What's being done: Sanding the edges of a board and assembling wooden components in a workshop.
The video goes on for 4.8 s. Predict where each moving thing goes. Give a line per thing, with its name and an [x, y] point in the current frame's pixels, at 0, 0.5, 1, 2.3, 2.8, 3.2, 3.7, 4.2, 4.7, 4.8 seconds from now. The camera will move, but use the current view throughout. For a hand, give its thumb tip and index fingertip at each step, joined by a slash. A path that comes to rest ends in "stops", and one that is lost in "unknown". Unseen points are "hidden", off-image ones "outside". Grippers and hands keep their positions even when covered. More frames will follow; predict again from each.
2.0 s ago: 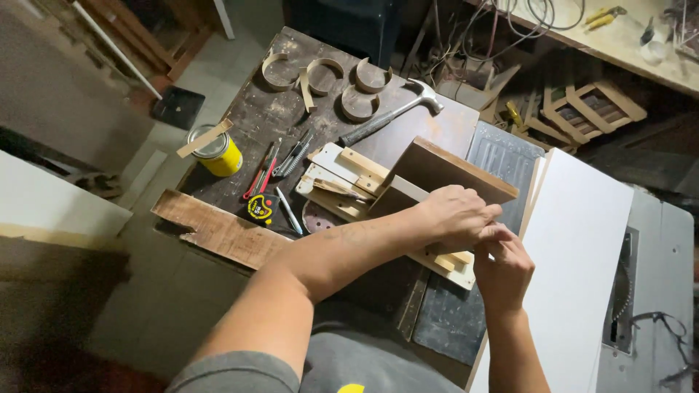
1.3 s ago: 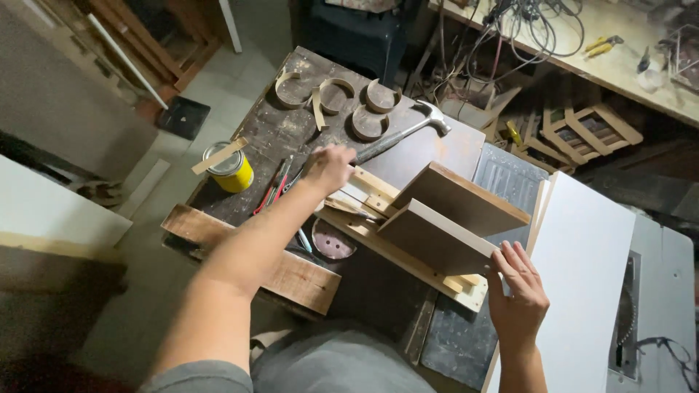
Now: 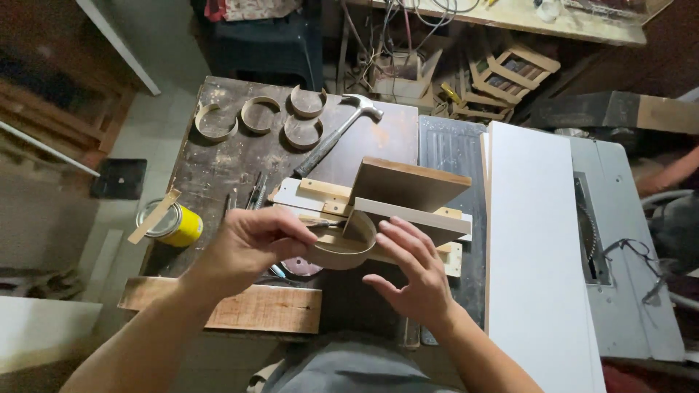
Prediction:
brown edge banding strip: [344, 258] [381, 294] [422, 210] [422, 170] [426, 171] [418, 168] [398, 167] [415, 171] [449, 181] [453, 182]
left hand: [305, 246]/[312, 238] [340, 277]/[346, 261] [360, 206]/[371, 191] [363, 165]/[371, 165] [363, 169]/[371, 164] [364, 172]/[369, 166] [362, 170]/[360, 171] [359, 169]/[358, 173] [452, 166]/[434, 174] [458, 169]/[427, 179]
right hand: [366, 276]/[381, 242] [391, 289]/[396, 279] [465, 224]/[470, 207] [459, 187]/[461, 176] [464, 190]/[465, 178] [450, 182]/[441, 176] [412, 185]/[402, 169] [456, 192]/[442, 170] [445, 197]/[445, 178] [446, 199]/[445, 182]

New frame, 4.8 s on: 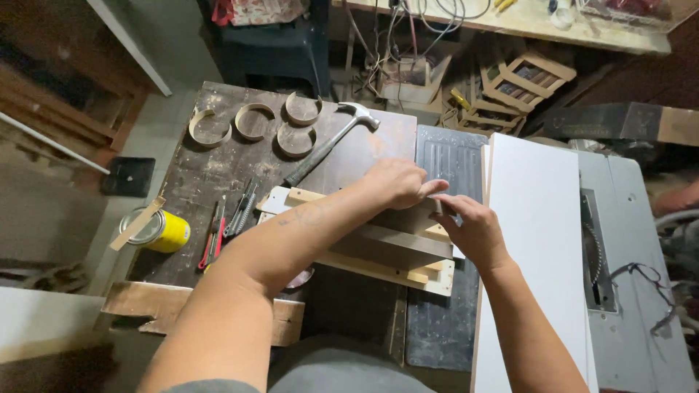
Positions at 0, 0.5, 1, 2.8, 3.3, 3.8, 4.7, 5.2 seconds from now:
brown edge banding strip: [430, 201] [396, 200] [367, 186] hidden hidden [328, 221] [408, 183] [415, 187]
small pale wooden block: hidden hidden hidden outside outside outside [356, 175] [371, 174]
brown laminated board: [404, 218] [404, 218] [404, 218] [404, 218] [404, 218] [404, 218] [394, 202] [390, 200]
left hand: [445, 184]/[415, 192] [390, 165]/[365, 174] [393, 146]/[379, 158] outside outside outside [359, 194]/[383, 169] [370, 194]/[400, 166]
right hand: [435, 213]/[434, 195] [436, 213]/[434, 196] [396, 164]/[405, 171] unknown

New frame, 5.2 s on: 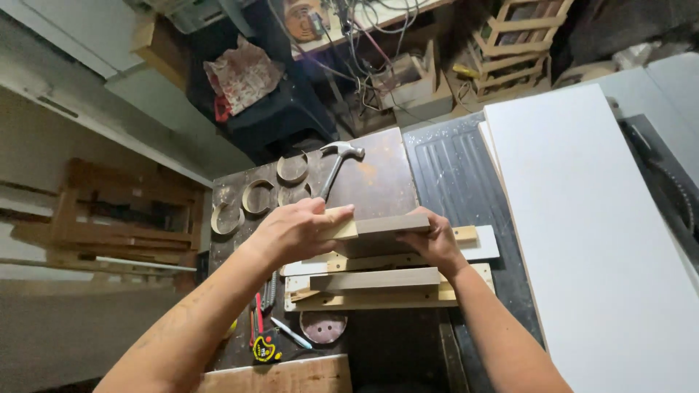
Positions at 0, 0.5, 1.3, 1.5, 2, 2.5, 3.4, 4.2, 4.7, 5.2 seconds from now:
brown edge banding strip: [382, 225] [414, 223] [414, 226] [401, 226] [368, 227] [315, 232] [385, 225] [371, 228] stops
small pale wooden block: [334, 229] [380, 229] [383, 233] [416, 231] [266, 241] [426, 222] [366, 192] [273, 232] [306, 304] [325, 287]
brown laminated board: [377, 239] [397, 245] [397, 250] [390, 259] [369, 242] [382, 254] [376, 244] [372, 244] [375, 249] [375, 249]
left hand: [342, 247]/[359, 211] [387, 250]/[404, 215] [387, 250]/[407, 215] [417, 248]/[441, 211] [279, 256]/[299, 225] [425, 242]/[433, 215] [372, 206]/[358, 189] [298, 230]/[277, 188] [319, 288]/[321, 249] [333, 307]/[349, 251]
right hand: [393, 239]/[401, 228] [394, 242]/[400, 229] [395, 240]/[401, 229] [401, 245]/[407, 235] [394, 237]/[403, 229] [392, 236]/[402, 220] [396, 233]/[410, 221] [398, 231]/[411, 220] [443, 285]/[443, 244] [408, 288]/[415, 276]

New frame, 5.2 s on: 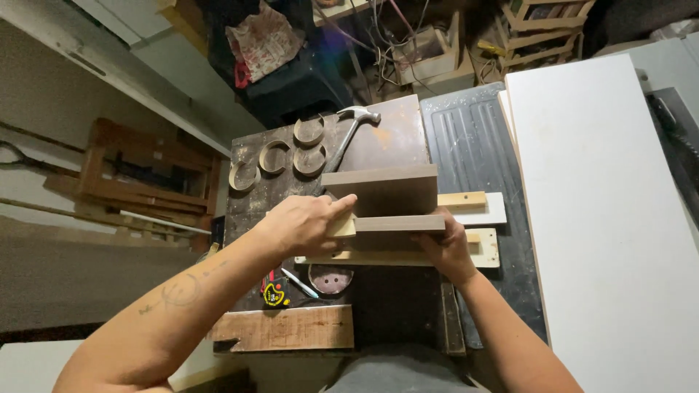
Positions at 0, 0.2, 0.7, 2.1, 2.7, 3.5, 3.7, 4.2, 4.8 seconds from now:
small pale wooden block: [334, 226] [372, 226] [406, 231] [412, 229] [276, 230] [396, 201] [359, 198] [302, 214] [372, 200]
brown laminated board: [388, 235] [392, 239] [413, 247] [412, 244] [384, 234] [410, 239] [392, 240] [387, 238] [401, 244]
left hand: [341, 245]/[359, 195] [364, 240]/[394, 192] [394, 239]/[426, 193] [406, 241]/[442, 193] [275, 240]/[294, 204] [419, 205]/[385, 197] [381, 202]/[347, 196] [327, 215]/[300, 215] [392, 203]/[362, 204]

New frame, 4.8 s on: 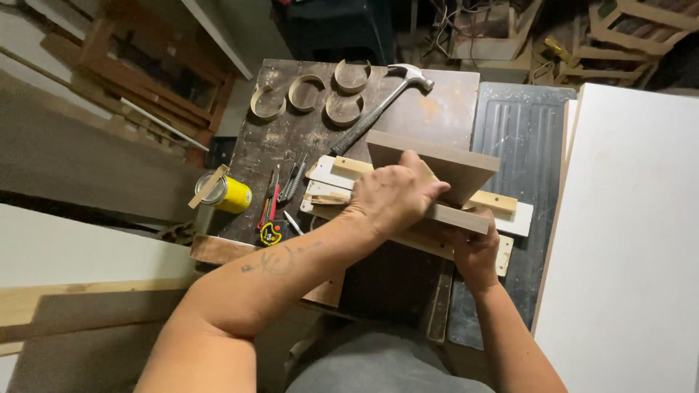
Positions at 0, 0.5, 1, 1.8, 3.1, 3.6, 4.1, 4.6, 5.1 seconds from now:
brown edge banding strip: [434, 150] [434, 150] [434, 150] [434, 150] [434, 150] [434, 150] [446, 152] [404, 151] [402, 150]
small pale wooden block: [422, 177] [295, 163] [342, 191] [441, 221] [379, 194] [337, 130] [411, 103] [485, 118] [482, 114]
brown laminated board: [442, 170] [442, 170] [442, 170] [442, 170] [442, 170] [442, 170] [443, 174] [459, 185] [463, 186]
brown laminated board: [428, 229] [414, 209] [419, 218] [424, 230] [418, 219] stops
left hand: [445, 187]/[408, 177] [326, 182]/[289, 169] [353, 214]/[355, 177] [444, 251]/[446, 209] [385, 219]/[385, 184] [367, 136]/[328, 126] [436, 97]/[396, 96] [518, 111]/[471, 112] [514, 112]/[468, 114]
right hand: [454, 223]/[465, 225] [446, 227]/[462, 222] [445, 223]/[463, 222] [443, 228]/[458, 222] [443, 224]/[456, 221] [510, 211]/[501, 195] [449, 170]/[460, 165] [443, 175]/[453, 169] [442, 174]/[450, 167]

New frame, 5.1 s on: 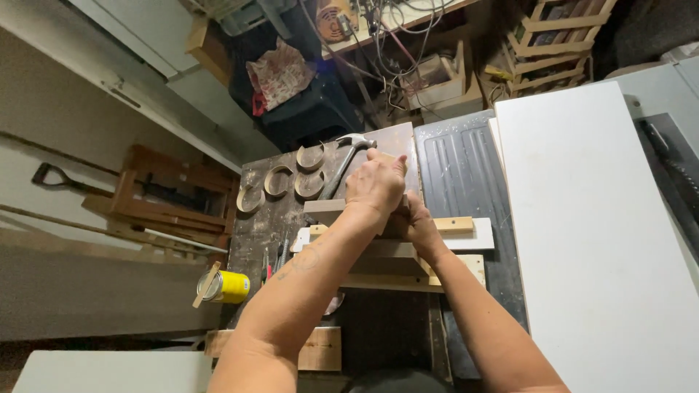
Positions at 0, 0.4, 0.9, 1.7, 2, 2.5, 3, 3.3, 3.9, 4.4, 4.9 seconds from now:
brown edge banding strip: [339, 205] [388, 202] [369, 203] [322, 203] [352, 200] [345, 200] stops
small pale wooden block: [387, 159] [373, 159] [339, 170] [366, 168] [294, 174] [378, 217] [317, 224] [260, 241] [369, 218] [293, 230] [320, 335]
brown laminated board: [387, 222] [381, 221] [362, 221] [365, 222] [344, 220] [334, 221] stops
brown laminated board: [387, 259] [387, 259] [387, 259] [387, 259] [387, 259] [387, 259] [379, 258] [369, 254] [389, 257] [373, 256] [388, 248]
left hand: [407, 152]/[381, 162] [395, 152]/[371, 165] [351, 162]/[330, 172] [379, 162]/[360, 170] [305, 169]/[288, 171] [394, 214]/[377, 224] [331, 218]/[313, 225] [274, 231]/[254, 236] [379, 212]/[359, 218] [305, 227]/[287, 233] [326, 319]/[320, 317]
right hand: [387, 214]/[392, 206] [387, 218]/[390, 209] [384, 215]/[393, 208] [390, 214]/[402, 210] [385, 213]/[397, 207] [439, 234]/[433, 234] [412, 260]/[415, 251] [434, 261]/[425, 249] [398, 254]/[404, 251] [405, 259]/[405, 251] [432, 299]/[435, 294]

